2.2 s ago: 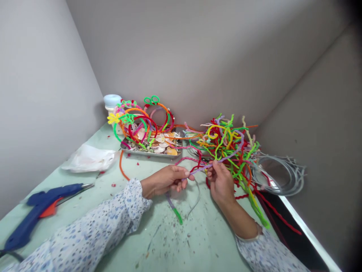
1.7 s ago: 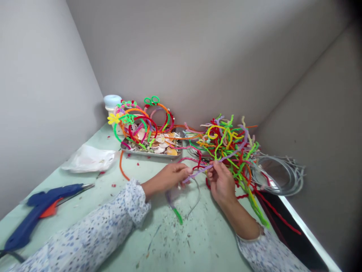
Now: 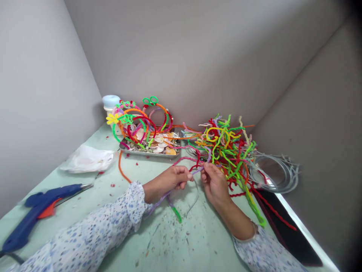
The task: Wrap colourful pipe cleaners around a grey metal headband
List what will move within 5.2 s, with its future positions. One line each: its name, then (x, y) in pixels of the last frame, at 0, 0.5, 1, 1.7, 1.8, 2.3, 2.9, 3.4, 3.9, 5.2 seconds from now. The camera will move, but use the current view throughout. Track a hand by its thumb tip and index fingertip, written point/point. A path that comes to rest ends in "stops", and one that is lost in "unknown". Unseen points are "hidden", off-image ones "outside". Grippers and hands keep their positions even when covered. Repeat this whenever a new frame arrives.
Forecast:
purple pipe cleaner: (181, 184) (175, 189) (170, 191) (163, 196) (161, 197) (161, 198) (158, 198) stops
left hand: (194, 177)/(190, 181) (195, 176)/(194, 183) (192, 180)/(193, 184) (191, 176)/(192, 183) (191, 177)/(193, 184) (191, 177)/(192, 182) (191, 181)/(193, 187) (191, 179)/(193, 186) (192, 184)/(193, 190) (193, 178)/(193, 183)
right hand: (205, 164)/(203, 167) (204, 165)/(202, 168) (204, 166)/(205, 165) (203, 166)/(203, 166) (207, 163)/(205, 165) (208, 162)/(209, 164) (210, 163)/(209, 164) (211, 161)/(209, 162) (210, 164)/(209, 166) (211, 161)/(209, 163)

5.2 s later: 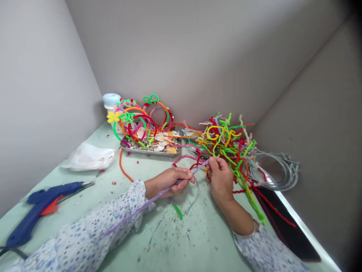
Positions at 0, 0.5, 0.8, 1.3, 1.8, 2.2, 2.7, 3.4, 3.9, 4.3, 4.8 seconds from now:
purple pipe cleaner: (158, 196) (159, 196) (158, 197) (161, 197) (172, 186) (176, 186) (190, 177) (224, 168) (218, 148) (227, 155) (226, 157)
left hand: (194, 176)/(194, 181) (193, 175)/(194, 180) (194, 177)/(194, 183) (193, 174)/(195, 181) (193, 170)/(194, 177) (195, 172)/(193, 177) (194, 173)/(194, 179) (193, 172)/(191, 176) stops
right hand: (212, 159)/(209, 161) (212, 158)/(208, 158) (209, 158)/(203, 158) (209, 158)/(208, 160) (214, 156)/(213, 158) (217, 154)/(216, 157) (229, 151)/(228, 153) (260, 144)/(256, 145) (196, 165)/(195, 166) (204, 163)/(201, 163) (200, 163)/(198, 171)

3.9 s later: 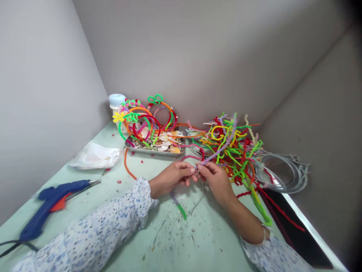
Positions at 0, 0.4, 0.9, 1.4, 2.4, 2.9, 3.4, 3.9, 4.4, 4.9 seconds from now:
purple pipe cleaner: (223, 149) (232, 155) (231, 158) (233, 160) (249, 160) (238, 153) (238, 153) (230, 152) (232, 153) (228, 150)
partly wrapped grey metal headband: (186, 191) (186, 191) (186, 191) (186, 191) (186, 182) (187, 181) (187, 184) (184, 191) (185, 191) (186, 193)
left hand: (196, 169)/(195, 173) (195, 169)/(194, 174) (195, 171)/(194, 175) (198, 171)/(194, 178) (184, 162)/(182, 163) (184, 156)/(182, 161) (186, 163)/(182, 166) (192, 169)/(190, 171) (192, 169)/(193, 172) (193, 173)/(195, 175)
right hand: (200, 165)/(198, 167) (208, 164)/(205, 163) (204, 164)/(202, 172) (198, 168)/(196, 172) (208, 163)/(205, 166) (204, 165)/(202, 168) (202, 165)/(202, 166) (198, 167)/(200, 168) (201, 165)/(201, 167) (198, 166)/(197, 171)

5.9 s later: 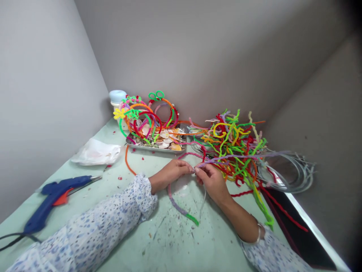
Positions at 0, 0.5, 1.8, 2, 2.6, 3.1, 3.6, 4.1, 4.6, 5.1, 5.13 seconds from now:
purple pipe cleaner: (240, 157) (224, 138) (228, 144) (229, 144) (228, 144) (228, 143) (226, 134) (220, 136) stops

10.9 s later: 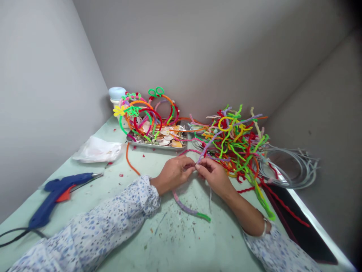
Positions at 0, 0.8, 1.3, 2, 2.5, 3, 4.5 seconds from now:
purple pipe cleaner: (222, 131) (222, 132) (223, 133) (224, 133) (224, 210) (262, 161) (217, 216)

